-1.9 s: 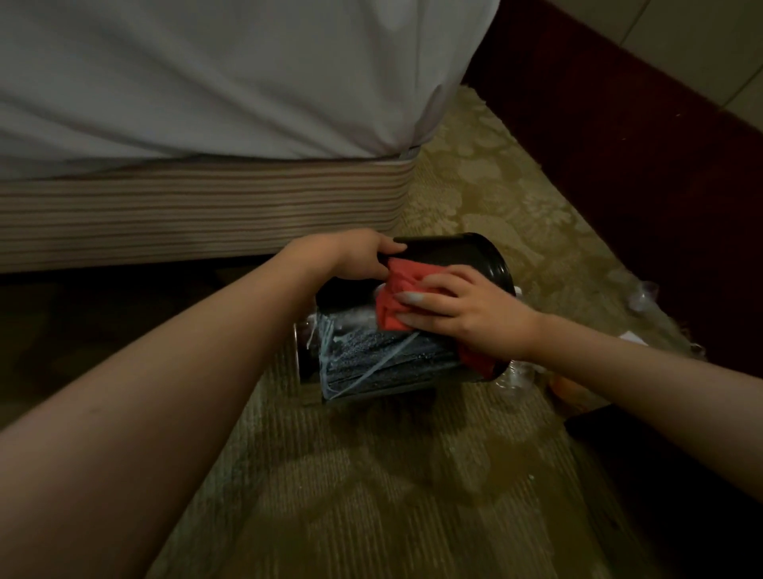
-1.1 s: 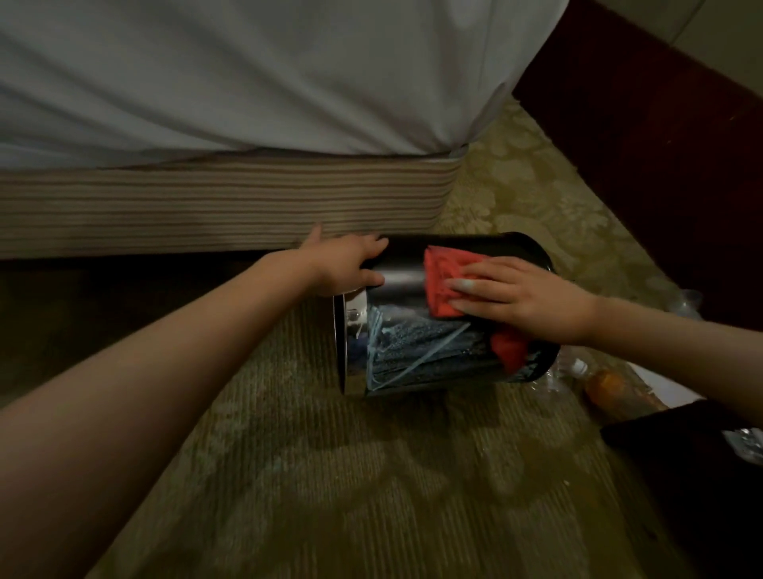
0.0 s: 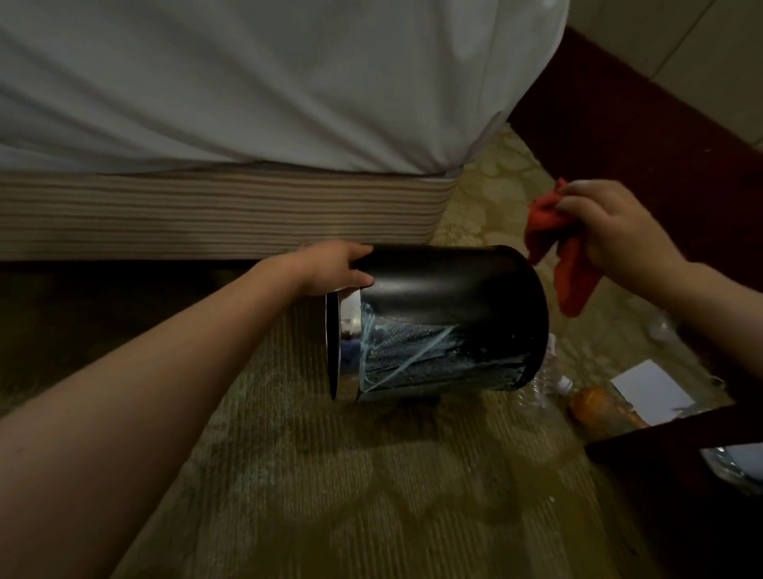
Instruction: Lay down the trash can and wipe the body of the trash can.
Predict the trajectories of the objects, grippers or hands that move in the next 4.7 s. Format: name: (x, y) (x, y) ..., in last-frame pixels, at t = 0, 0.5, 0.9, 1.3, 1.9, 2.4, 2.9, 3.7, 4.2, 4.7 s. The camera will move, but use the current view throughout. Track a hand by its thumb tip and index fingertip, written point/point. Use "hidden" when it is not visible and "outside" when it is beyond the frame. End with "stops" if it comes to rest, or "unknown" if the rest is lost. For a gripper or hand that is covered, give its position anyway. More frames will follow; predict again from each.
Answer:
red cleaning cloth: (563, 245) (461, 269) (452, 281) (420, 274) (430, 278) (421, 280) (414, 290) (421, 272) (411, 297) (460, 285)
left hand: (373, 276)/(374, 241) (372, 278)/(373, 242) (361, 272)/(370, 243) (354, 271)/(374, 252) (353, 266)/(370, 245) (355, 263)/(372, 243) (354, 265)/(370, 242) (361, 269)/(378, 254) (351, 262)/(370, 244) (353, 264)/(370, 242)
right hand: (572, 222)/(565, 201) (454, 270)/(455, 248) (405, 298)/(383, 279) (380, 298)/(356, 280) (393, 306)/(370, 289) (395, 322)/(365, 301) (390, 350)/(354, 333) (388, 285)/(360, 261) (383, 346)/(344, 327) (446, 331)/(406, 307)

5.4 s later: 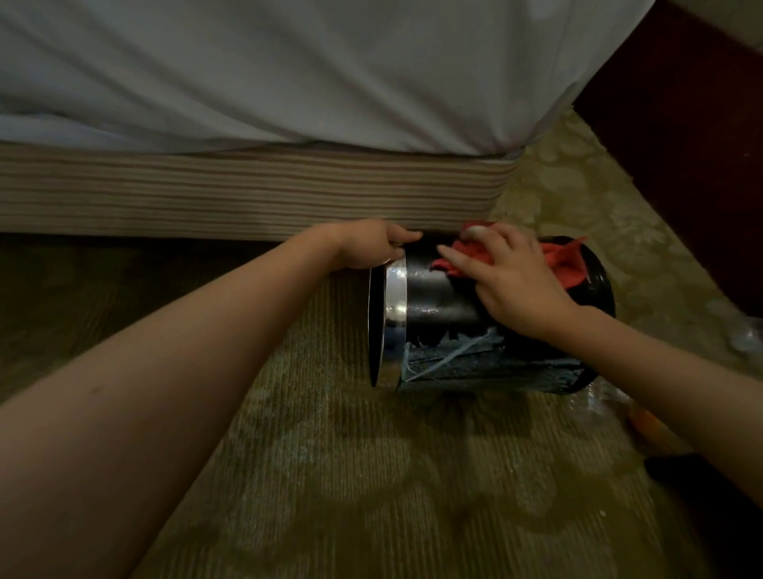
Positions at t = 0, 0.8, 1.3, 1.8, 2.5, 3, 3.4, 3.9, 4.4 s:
red cleaning cloth: (525, 257) (484, 266) (519, 265) (552, 268) (485, 263) (496, 272) (575, 276) (593, 270) (613, 292)
left hand: (402, 248)/(419, 228) (417, 280)/(419, 228) (420, 280)/(419, 228) (421, 279)/(420, 229) (419, 281)/(418, 229) (420, 279)/(419, 228) (421, 278)/(423, 227) (422, 279)/(424, 229) (548, 309)/(531, 239)
right hand: (478, 279)/(445, 244) (447, 319)/(434, 310) (481, 322)/(463, 310) (502, 324)/(487, 312) (454, 323)/(436, 311) (454, 333)/(436, 316) (543, 331)/(522, 309) (587, 324)/(577, 302) (590, 341)/(584, 329)

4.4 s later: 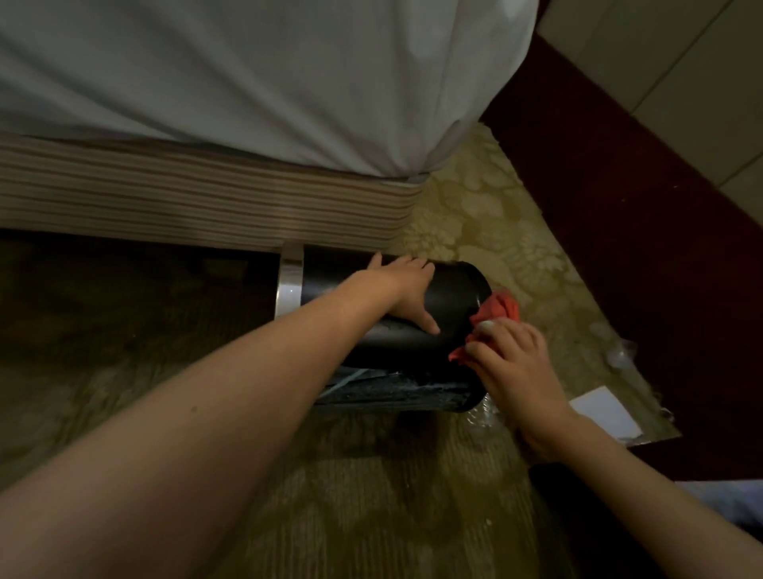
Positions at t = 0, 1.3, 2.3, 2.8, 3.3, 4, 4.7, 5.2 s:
black trash can with chrome rim: (387, 332) (382, 330) (389, 333) (385, 330) (384, 336) (386, 334) (396, 341) (398, 355)
red cleaning cloth: (494, 314) (489, 346) (471, 274) (494, 339) (499, 349) (504, 357) (503, 341) (502, 327)
left hand: (439, 328)/(431, 260) (434, 310)/(428, 252) (436, 316)/(434, 257) (436, 313)/(434, 255) (437, 319)/(438, 260) (435, 317)/(435, 260) (344, 270)/(339, 248) (293, 313)/(294, 333)
right hand: (472, 358)/(470, 347) (480, 325)/(480, 320) (465, 266)/(469, 264) (478, 301)/(481, 301) (490, 303)/(492, 307) (481, 288)/(485, 289) (472, 261)/(489, 255) (485, 291)/(491, 287)

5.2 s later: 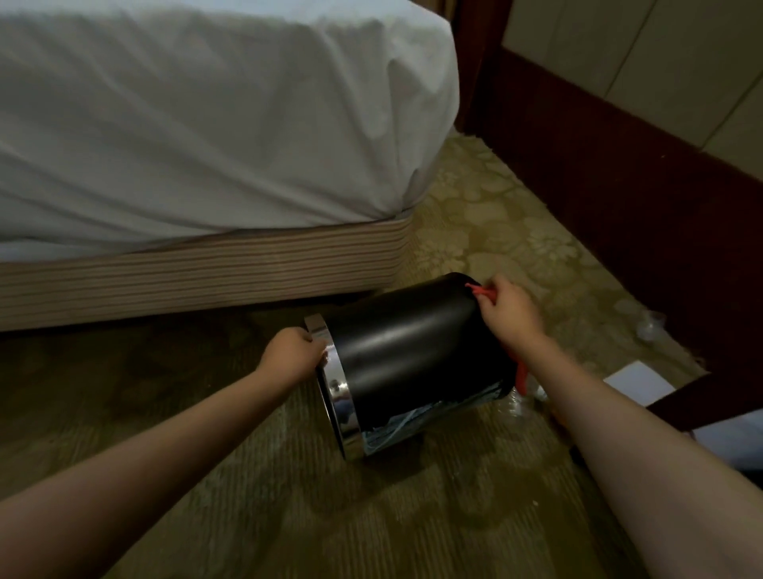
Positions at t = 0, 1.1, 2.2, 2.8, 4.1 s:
black trash can with chrome rim: (412, 362) (362, 441) (358, 415) stops
red cleaning cloth: (501, 322) (414, 343) (420, 344) (393, 351) (374, 345)
left hand: (321, 342)/(325, 358) (317, 404)/(323, 359) (310, 373)/(316, 337) stops
right hand: (478, 295)/(485, 290) (413, 346)/(416, 337) (400, 387)/(383, 374) (362, 396)/(342, 382) (374, 392)/(349, 381)

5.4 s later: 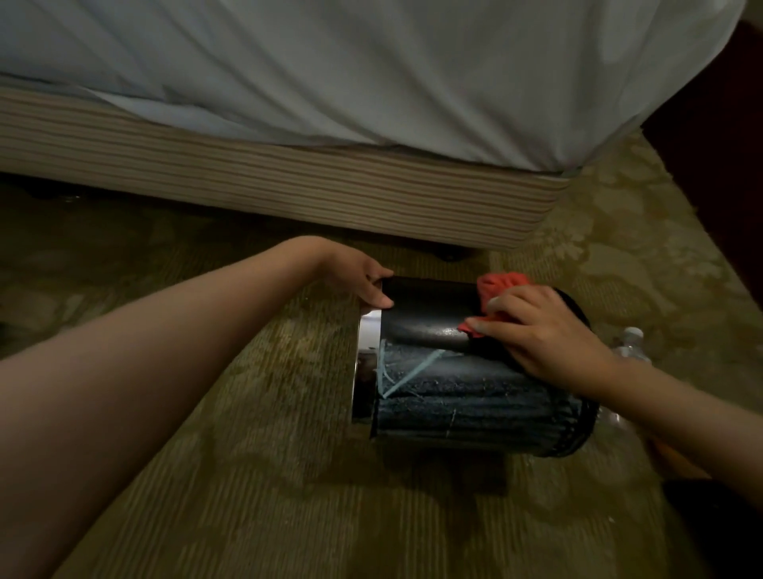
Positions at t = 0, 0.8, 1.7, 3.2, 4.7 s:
red cleaning cloth: (501, 294) (436, 301) (441, 285) (562, 308) (601, 320)
left hand: (393, 305)/(390, 271) (389, 301)/(388, 270) (392, 293)/(386, 274) (392, 300)/(388, 276) (450, 334)/(436, 272)
right hand: (498, 335)/(473, 318) (416, 367)/(382, 347) (418, 324)/(386, 305) (556, 367)/(521, 340) (606, 382)/(561, 363)

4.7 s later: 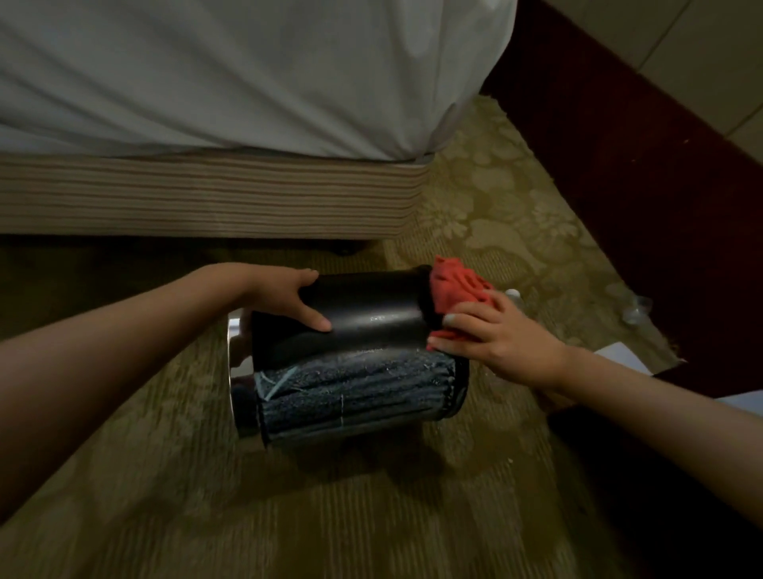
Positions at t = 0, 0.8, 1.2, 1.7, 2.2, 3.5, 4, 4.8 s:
black trash can with chrome rim: (351, 356) (351, 357) (349, 355) (348, 352) (346, 350) (347, 330) stops
red cleaning cloth: (458, 290) (435, 252) (453, 278) (458, 298) (460, 298) (442, 265) (437, 273) (449, 323)
left hand: (328, 329)/(316, 270) (328, 329)/(317, 270) (328, 326)/(317, 272) (327, 320)/(316, 271) (326, 311)/(316, 268) (349, 282)/(356, 250) stops
right hand: (469, 344)/(433, 335) (438, 284)/(408, 261) (454, 301)/(427, 274) (464, 324)/(439, 293) (466, 327)/(444, 290) (451, 287)/(424, 257) (445, 293)/(420, 257) (453, 380)/(433, 322)

